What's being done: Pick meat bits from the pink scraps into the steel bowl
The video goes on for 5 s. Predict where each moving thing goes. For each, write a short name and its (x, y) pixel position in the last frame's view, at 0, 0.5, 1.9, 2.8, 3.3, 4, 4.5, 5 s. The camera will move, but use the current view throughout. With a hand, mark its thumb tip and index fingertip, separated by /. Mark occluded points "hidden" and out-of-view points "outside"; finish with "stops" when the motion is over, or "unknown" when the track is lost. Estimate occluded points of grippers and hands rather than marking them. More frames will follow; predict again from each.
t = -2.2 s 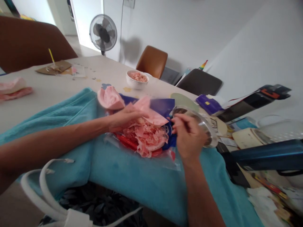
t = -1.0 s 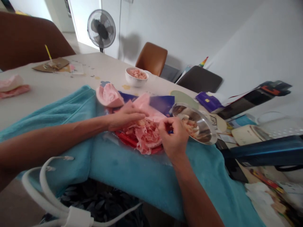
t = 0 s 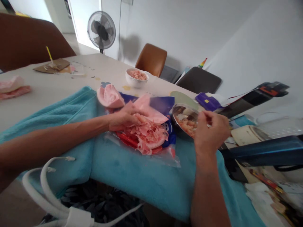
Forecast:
pink fleshy chunk with membrane: (140, 119) (142, 121) (145, 128) (145, 128) (142, 125) (142, 124) (144, 125) (145, 121)
left hand: (143, 125)/(148, 117) (146, 125)/(149, 116) (146, 124)/(153, 122) (149, 128)/(149, 128) (148, 123)/(146, 125) (145, 123)/(147, 123) (145, 124)/(147, 126) (146, 123)/(147, 121)
right hand: (201, 112)/(198, 114) (151, 126)/(147, 125) (155, 121)/(155, 125) (152, 121)/(151, 125) (167, 117)/(168, 120) (199, 116)/(199, 116) (151, 127)/(144, 125) (154, 123)/(151, 124)

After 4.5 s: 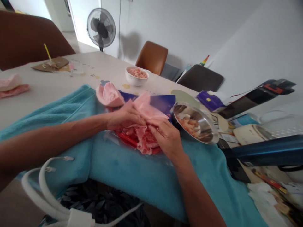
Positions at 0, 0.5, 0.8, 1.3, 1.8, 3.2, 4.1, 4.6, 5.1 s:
left hand: (144, 123)/(147, 125) (146, 122)/(147, 120) (146, 125)/(149, 120) (149, 124)/(148, 126) (152, 122)/(146, 126) (148, 124)/(143, 123) (143, 114)/(135, 115) (147, 122)/(142, 121) (146, 123)/(145, 124)
right hand: (151, 126)/(144, 124) (154, 122)/(151, 123) (147, 126)/(146, 122) (151, 126)/(149, 130) (150, 126)/(146, 129) (147, 124)/(149, 125) (154, 120)/(156, 122) (153, 119)/(155, 122) (149, 122)/(150, 124)

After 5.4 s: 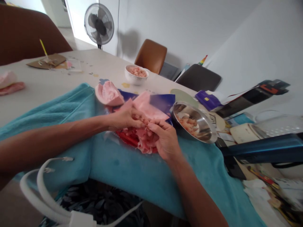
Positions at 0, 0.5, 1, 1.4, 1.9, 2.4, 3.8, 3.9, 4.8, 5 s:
left hand: (146, 126)/(145, 125) (147, 120)/(142, 119) (146, 118)/(141, 120) (146, 122)/(148, 120) (145, 122)/(145, 124) (144, 123)/(154, 121) (144, 129)/(152, 127) (146, 128)/(154, 126) (146, 128)/(158, 119) (145, 126)/(154, 116)

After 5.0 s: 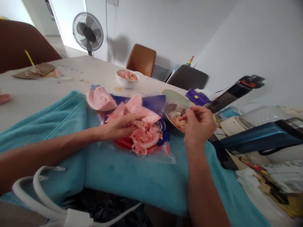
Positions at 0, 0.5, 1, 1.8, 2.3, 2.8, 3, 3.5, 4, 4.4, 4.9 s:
pink fleshy chunk with membrane: (138, 124) (135, 118) (137, 124) (138, 127) (140, 125) (141, 125) (141, 126) (143, 128) (141, 125) stops
left hand: (137, 128)/(146, 117) (138, 123)/(140, 122) (138, 128)/(144, 115) (140, 118)/(142, 121) (138, 122)/(139, 122) (137, 124)/(141, 122) (138, 127)/(143, 123) (137, 129)/(145, 125) (139, 123)/(139, 122) (141, 123)/(139, 123) (142, 123)/(139, 124)
right hand: (187, 110)/(188, 109) (191, 110)/(188, 108) (139, 129)/(138, 118) (148, 125)/(140, 121) (150, 126)/(139, 115) (148, 119)/(146, 117) (148, 120)/(147, 119) (149, 121)/(150, 121) (154, 119)/(152, 117) (142, 127)/(144, 118) (139, 125)/(141, 121)

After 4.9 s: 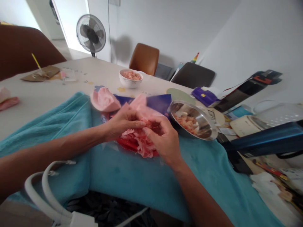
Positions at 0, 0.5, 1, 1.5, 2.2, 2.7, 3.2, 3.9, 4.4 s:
pink fleshy chunk with membrane: (147, 125) (144, 128) (141, 130) (140, 131) (141, 130) (140, 130) (143, 130) (141, 131) (144, 131)
left hand: (148, 124)/(144, 126) (147, 127)/(145, 126) (143, 126)/(143, 125) (145, 126)/(145, 127) (142, 126)/(140, 129) (136, 123)/(136, 125) (148, 129)/(139, 127) (147, 124)/(138, 129) (146, 131)/(142, 133)
right hand: (145, 127)/(147, 122) (146, 127)/(146, 124) (147, 125)/(147, 124) (145, 125)/(145, 125) (151, 127)/(150, 129) (151, 128)/(151, 129) (148, 124)/(146, 124) (148, 122)/(146, 122) (149, 121)/(149, 121)

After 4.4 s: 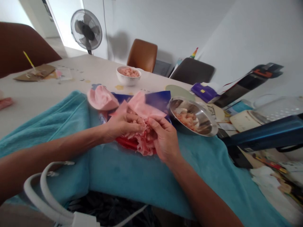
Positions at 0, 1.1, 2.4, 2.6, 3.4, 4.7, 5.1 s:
left hand: (146, 129)/(142, 131) (150, 124)/(146, 129) (144, 124)/(140, 124) (143, 119)/(138, 120) (147, 130)/(150, 122) (144, 129)/(147, 125) (143, 129)/(146, 127)
right hand: (148, 119)/(149, 119) (150, 115)/(152, 116) (148, 116)/(149, 117) (153, 114)/(154, 115) (147, 118)/(146, 127) (147, 123)/(147, 125) (147, 124)/(148, 127)

